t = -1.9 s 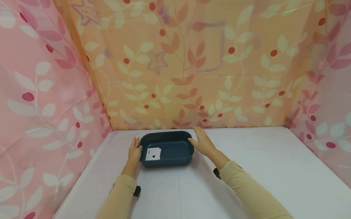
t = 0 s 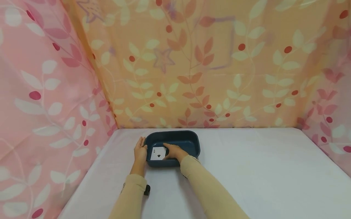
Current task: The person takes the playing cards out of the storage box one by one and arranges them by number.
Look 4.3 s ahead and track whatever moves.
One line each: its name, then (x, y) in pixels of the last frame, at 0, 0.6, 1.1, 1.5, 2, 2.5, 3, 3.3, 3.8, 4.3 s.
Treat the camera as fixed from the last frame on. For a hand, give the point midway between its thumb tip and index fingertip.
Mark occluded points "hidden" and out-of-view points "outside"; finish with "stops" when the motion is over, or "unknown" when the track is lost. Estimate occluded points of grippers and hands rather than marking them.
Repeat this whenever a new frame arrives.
ace of clubs playing card: (159, 154) (159, 154) (160, 154) (158, 154) (159, 150) (165, 147) (174, 144) (179, 142) (189, 139) (198, 137)
right hand: (162, 153) (163, 155) (165, 154) (162, 152) (162, 145) (169, 140) (179, 138) (184, 136) (194, 133) (204, 130)

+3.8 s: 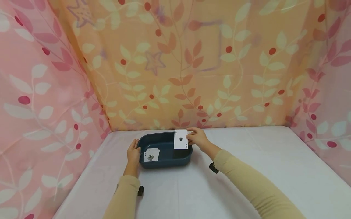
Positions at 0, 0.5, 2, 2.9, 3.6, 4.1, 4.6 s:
ace of clubs playing card: (181, 139) (190, 137) (201, 136) (201, 139) stops
right hand: (186, 133) (196, 130) (207, 132) (207, 135) (208, 136) (204, 132) (196, 131)

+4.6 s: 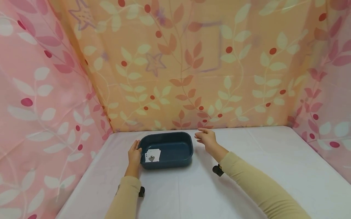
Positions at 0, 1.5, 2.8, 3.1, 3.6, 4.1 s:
right hand: (196, 132) (167, 142) (154, 155) (155, 157) (154, 157) (154, 149)

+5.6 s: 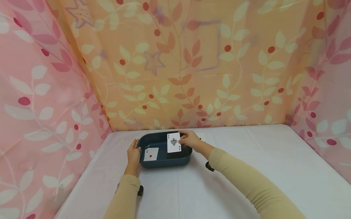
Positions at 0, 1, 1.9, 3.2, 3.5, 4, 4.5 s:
ace of spades playing card: (174, 142) (186, 139) (199, 136) (213, 136) (216, 136) stops
right hand: (177, 136) (191, 133) (203, 131) (219, 132) (222, 133) (222, 134) (224, 136)

